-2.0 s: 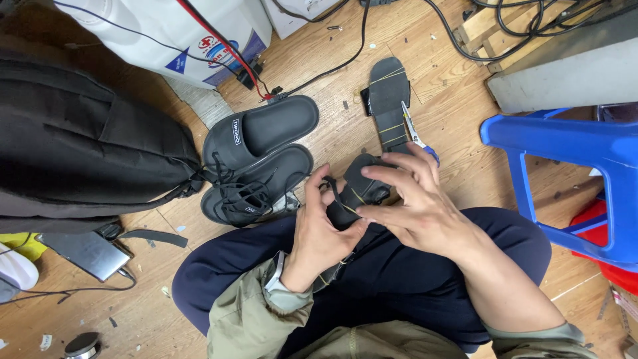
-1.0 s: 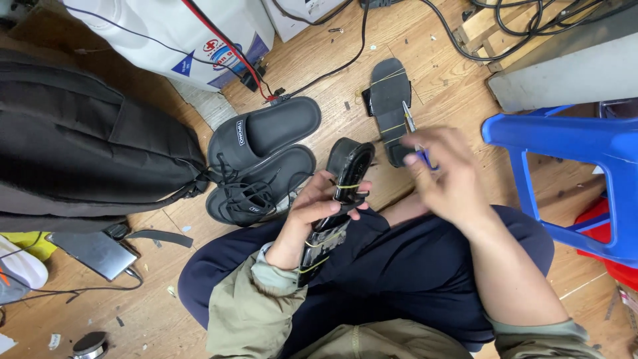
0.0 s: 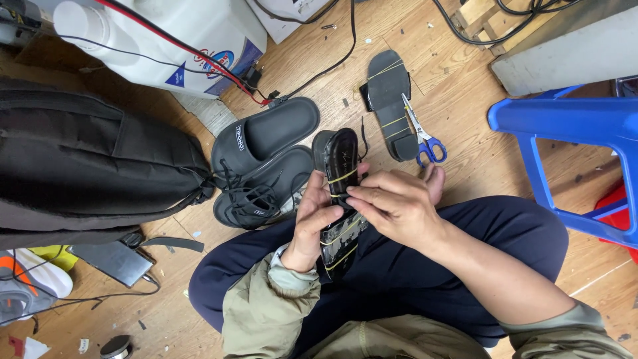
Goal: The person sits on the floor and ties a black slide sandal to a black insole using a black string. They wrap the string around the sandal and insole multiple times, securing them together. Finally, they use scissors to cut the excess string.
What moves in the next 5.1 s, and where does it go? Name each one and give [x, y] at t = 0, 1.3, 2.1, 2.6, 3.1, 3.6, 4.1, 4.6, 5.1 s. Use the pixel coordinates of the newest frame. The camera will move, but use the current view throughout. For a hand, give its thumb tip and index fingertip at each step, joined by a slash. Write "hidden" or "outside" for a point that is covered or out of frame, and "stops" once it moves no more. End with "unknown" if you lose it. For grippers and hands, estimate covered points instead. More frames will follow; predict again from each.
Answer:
black sandal with patterned strap and yellow rubber bands: [342, 206] [345, 213] [335, 213] [331, 207] [320, 201] [333, 205] [342, 205] [346, 206] [350, 210]
black shoelace string: [342, 199] [347, 203] [347, 196] [350, 197] [441, 204] [345, 206] [345, 200] [356, 197] [371, 198]
left hand: [337, 214]/[341, 157] [341, 194]/[346, 170] [335, 185]/[341, 172] [332, 180]/[331, 165] [310, 175]/[322, 164] [317, 183]/[332, 156] [337, 192]/[336, 154] [339, 189]/[341, 156] [341, 194]/[346, 163]
right hand: [353, 195]/[349, 189] [356, 200]/[350, 200] [357, 210]/[351, 182] [373, 235]/[388, 236] [632, 249]/[634, 275] [384, 181]/[369, 180] [353, 202]/[350, 199] [369, 197]/[361, 195] [372, 209]/[366, 199]

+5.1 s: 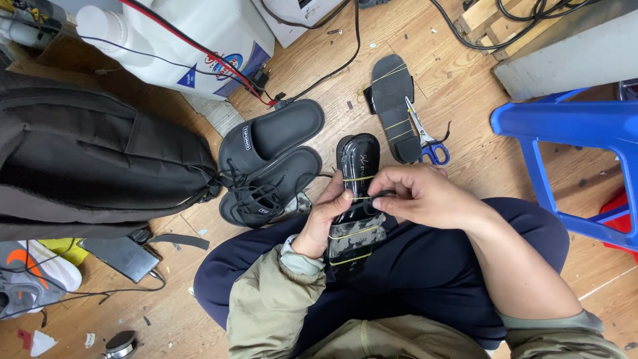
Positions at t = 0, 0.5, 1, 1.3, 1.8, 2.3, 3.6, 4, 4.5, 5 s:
black shoelace string: [379, 195] [380, 173] [367, 196] [370, 195] [374, 192] [369, 196] [367, 200] [386, 184] [378, 207] [374, 206]
left hand: [349, 192]/[355, 162] [339, 189]/[355, 160] [346, 195]/[347, 160] [351, 193]/[351, 155] [352, 196]/[354, 157] [347, 194]/[348, 158] [357, 211]/[366, 179] [373, 205]/[375, 188] [367, 214]/[366, 189] [368, 224]/[363, 190]
right hand: [379, 206]/[374, 196] [399, 167]/[388, 181] [370, 186]/[367, 184] [375, 181]/[374, 181] [388, 175]/[377, 165] [375, 180]/[384, 188] [378, 187]/[376, 192] [408, 161]/[400, 167] [382, 193]/[379, 194] [373, 196]/[369, 195]

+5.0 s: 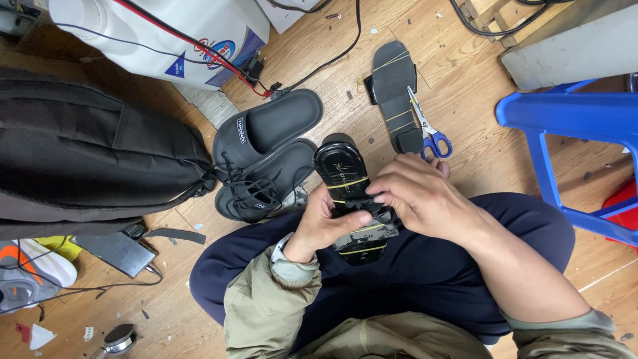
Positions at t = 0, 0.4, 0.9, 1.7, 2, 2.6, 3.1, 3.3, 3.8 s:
black sandal with patterned strap and yellow rubber bands: [353, 202] [359, 203] [353, 199] [350, 197] [350, 196] [338, 186] [332, 188] [337, 190] [345, 193]
black shoelace string: [374, 204] [387, 150] [371, 197] [364, 190] [359, 192] [418, 180] [374, 144] [369, 152] [348, 190]
left hand: [368, 221]/[363, 186] [375, 208]/[379, 188] [364, 209]/[362, 184] [337, 195]/[346, 168] [337, 197]/[346, 169] [315, 180]/[323, 166] [325, 189]/[335, 156] [333, 195]/[342, 153] [336, 204]/[342, 167]
right hand: [374, 194]/[369, 193] [439, 126]/[438, 129] [373, 192]/[373, 185] [373, 178]/[370, 175] [369, 184]/[371, 184] [524, 119]/[477, 114] [424, 149]/[420, 125] [374, 174]/[366, 169] [356, 187]/[346, 183]

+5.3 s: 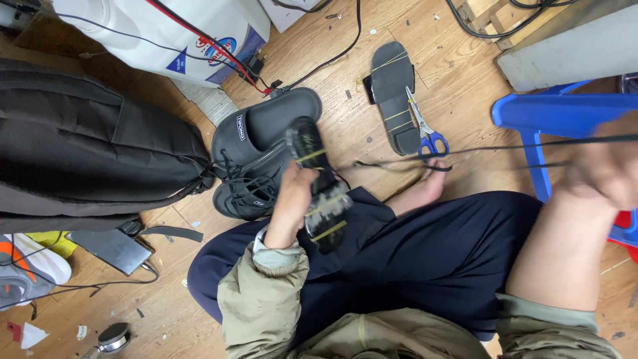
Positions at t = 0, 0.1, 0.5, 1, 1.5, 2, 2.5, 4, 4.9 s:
black sandal with patterned strap and yellow rubber bands: [321, 186] [311, 182] [332, 184] [326, 177] [336, 182] [340, 191] [343, 187] stops
black shoelace string: [439, 157] [423, 160] [357, 174] [334, 205] [347, 190] [352, 200] [356, 183] [352, 178] [359, 168]
left hand: [311, 176]/[321, 162] [300, 172]/[309, 155] [327, 187]/[329, 149] [320, 178]/[326, 150] [338, 189]/[336, 161] [341, 187]/[342, 168] [343, 180]/[343, 164] [332, 178]/[331, 158] [334, 173]/[333, 152]

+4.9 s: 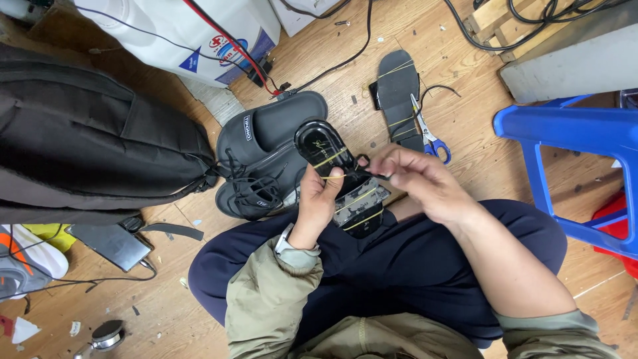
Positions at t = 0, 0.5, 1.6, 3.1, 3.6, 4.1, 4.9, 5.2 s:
black sandal with patterned strap and yellow rubber bands: [346, 182] [331, 175] [347, 182] [333, 175] [306, 171] [329, 177] [333, 176] [325, 171]
black shoelace string: [365, 168] [401, 175] [364, 167] [396, 156] [376, 149] [361, 143] [366, 176] [392, 174]
left hand: [338, 173]/[337, 153] [324, 160]/[322, 149] [337, 179]/[339, 159] [319, 161]/[323, 152] [287, 156]/[288, 145] [323, 169]/[322, 149] [322, 170]/[317, 153] [317, 159]/[313, 149]
right hand: [391, 174]/[388, 179] [493, 192]/[471, 182] [370, 171]/[366, 170] [503, 169]/[494, 170] unknown

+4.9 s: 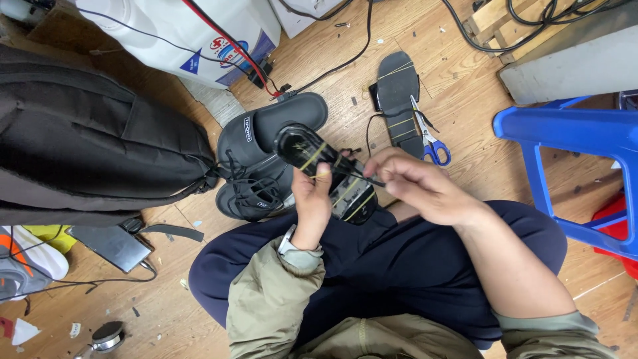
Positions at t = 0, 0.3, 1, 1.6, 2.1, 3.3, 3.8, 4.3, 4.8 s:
black sandal with patterned strap and yellow rubber bands: [334, 177] [326, 171] [323, 170] [346, 181] [356, 186] [361, 191] [343, 177] [325, 174] [343, 180]
black shoelace string: [367, 177] [393, 175] [380, 121] [386, 140] [390, 143] [390, 145] [413, 164] [385, 138] [366, 154]
left hand: [323, 171]/[317, 154] [318, 160]/[314, 150] [315, 159]/[312, 147] [345, 179]/[341, 164] [357, 182]/[356, 164] [360, 187]/[362, 168] [334, 164]/[337, 156] [314, 160]/[314, 154] [336, 171]/[329, 150]
right hand: [389, 183]/[394, 193] [495, 177]/[485, 201] [458, 133]/[453, 114] [359, 181]/[358, 181] [385, 197]/[383, 195] [377, 186]/[373, 190] [497, 164]/[488, 167] [549, 111]/[539, 110] [366, 164]/[363, 162]

